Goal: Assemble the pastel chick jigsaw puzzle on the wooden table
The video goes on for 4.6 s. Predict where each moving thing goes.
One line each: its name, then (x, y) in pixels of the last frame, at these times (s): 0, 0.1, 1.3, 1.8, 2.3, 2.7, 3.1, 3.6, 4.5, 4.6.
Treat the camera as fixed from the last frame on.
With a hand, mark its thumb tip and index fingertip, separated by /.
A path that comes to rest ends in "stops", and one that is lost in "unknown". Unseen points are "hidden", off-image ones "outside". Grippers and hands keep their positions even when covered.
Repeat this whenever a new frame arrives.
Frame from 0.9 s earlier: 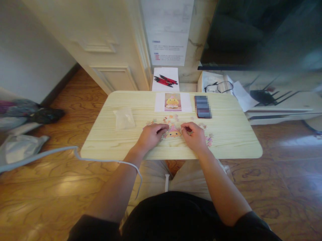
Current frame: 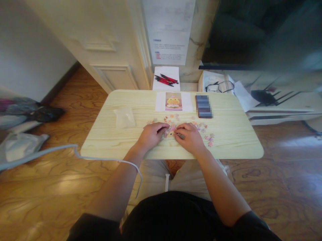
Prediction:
left hand: (166, 129)/(170, 127) (166, 130)/(170, 128) (164, 125)/(167, 123) (163, 124)/(163, 125) (170, 141)/(172, 138) (171, 144)/(175, 140) (173, 146)/(178, 138) (176, 147)/(180, 135) stops
right hand: (176, 134)/(174, 134) (176, 134)/(174, 134) (176, 134)/(174, 133) (179, 131)/(178, 132) (191, 127)/(190, 134) (191, 132)/(192, 138) (189, 135)/(185, 132) stops

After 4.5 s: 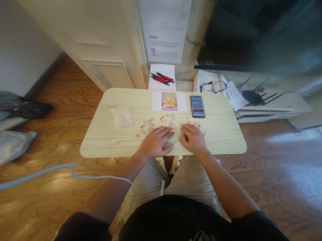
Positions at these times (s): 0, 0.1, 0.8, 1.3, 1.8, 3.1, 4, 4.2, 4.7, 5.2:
pale pastel jigsaw piece: hidden hidden hidden hidden (174, 118) (180, 129) (180, 124) (179, 125) (180, 125) hidden
left hand: (171, 145)/(175, 134) (172, 146)/(175, 135) (171, 145)/(174, 136) (163, 135)/(165, 129) (164, 135)/(165, 129) (169, 145)/(175, 136) (167, 147)/(167, 146) stops
right hand: (184, 135)/(179, 130) (184, 135)/(179, 130) (184, 134)/(180, 131) (188, 130)/(184, 127) (174, 118)/(175, 119) (181, 130)/(179, 130) (184, 125)/(179, 124) (183, 126)/(179, 125) (184, 129)/(180, 127) (185, 132)/(182, 128)

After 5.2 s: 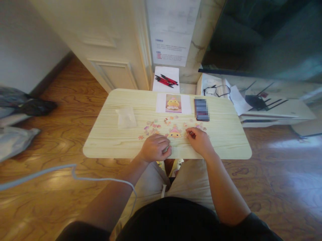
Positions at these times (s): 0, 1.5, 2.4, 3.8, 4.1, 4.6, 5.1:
left hand: (170, 148)/(168, 149) (171, 148)/(173, 145) (171, 148)/(173, 145) (172, 148)/(178, 139) stops
right hand: (189, 135)/(186, 131) (202, 127)/(199, 125) (199, 128)/(196, 127) (190, 131)/(185, 130) (190, 131)/(186, 129) (188, 130)/(188, 130) (196, 131)/(192, 129)

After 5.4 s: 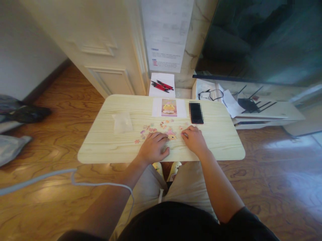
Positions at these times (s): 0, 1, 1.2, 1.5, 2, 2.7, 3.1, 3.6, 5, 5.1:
lilac jigsaw edge piece: hidden (182, 135) (181, 140) (178, 142) (169, 145) stops
lilac jigsaw edge piece: hidden hidden hidden hidden hidden (201, 141) (202, 143) (202, 143) (170, 145) (170, 145)
left hand: (168, 148)/(170, 141) (167, 148)/(170, 142) (166, 145)/(169, 140) (166, 146)/(172, 138) (157, 142)/(163, 141) (163, 158)/(171, 151) stops
right hand: (183, 134)/(182, 134) (187, 136)/(181, 134) (183, 139)/(182, 138) (181, 142)/(179, 142) (172, 144)/(171, 144) (206, 140)/(199, 138) (205, 144)/(205, 142) (202, 143)/(203, 143) (171, 146)/(168, 146) (171, 146)/(169, 147)

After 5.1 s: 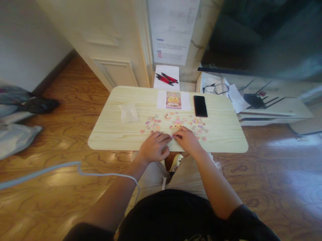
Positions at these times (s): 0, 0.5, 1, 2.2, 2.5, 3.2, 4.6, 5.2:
pink-purple jigsaw piece: hidden hidden hidden hidden hidden (148, 123) (148, 122) (159, 123)
left hand: (168, 148)/(173, 140) (168, 148)/(173, 140) (167, 148)/(173, 140) (167, 147)/(171, 140) (167, 147)/(172, 140) (167, 147)/(171, 141) (146, 122)/(145, 123) (159, 124)/(159, 123)
right hand: (175, 137)/(173, 137) (177, 138)/(174, 135) (179, 139)/(175, 135) (177, 138)/(176, 136) (177, 138)/(176, 136) (178, 138)/(176, 136) (180, 134)/(180, 134) (171, 133)/(169, 129)

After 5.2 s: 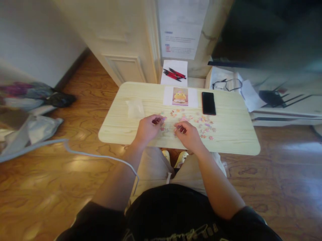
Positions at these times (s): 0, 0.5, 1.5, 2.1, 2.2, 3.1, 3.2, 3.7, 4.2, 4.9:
pink-purple jigsaw piece: (164, 119) (167, 128) (194, 134) (190, 137) (190, 137) (195, 135) (195, 136) (194, 136) (194, 136) hidden
pastel pink jigsaw piece: hidden hidden hidden hidden hidden hidden hidden (207, 123) (207, 121) (182, 133)
left hand: (164, 120)/(164, 119) (169, 131)/(167, 128) (174, 137)/(179, 133) (175, 137)/(180, 134) (175, 137)/(180, 134) (177, 142)/(183, 138) stops
right hand: (175, 130)/(174, 126) (167, 128)/(166, 126) (199, 135)/(193, 132) (192, 137)/(192, 137) (193, 138)/(193, 136) (197, 135)/(196, 134) (197, 136)/(195, 135) (211, 129)/(208, 126) (208, 124)/(206, 123) (185, 133)/(182, 134)

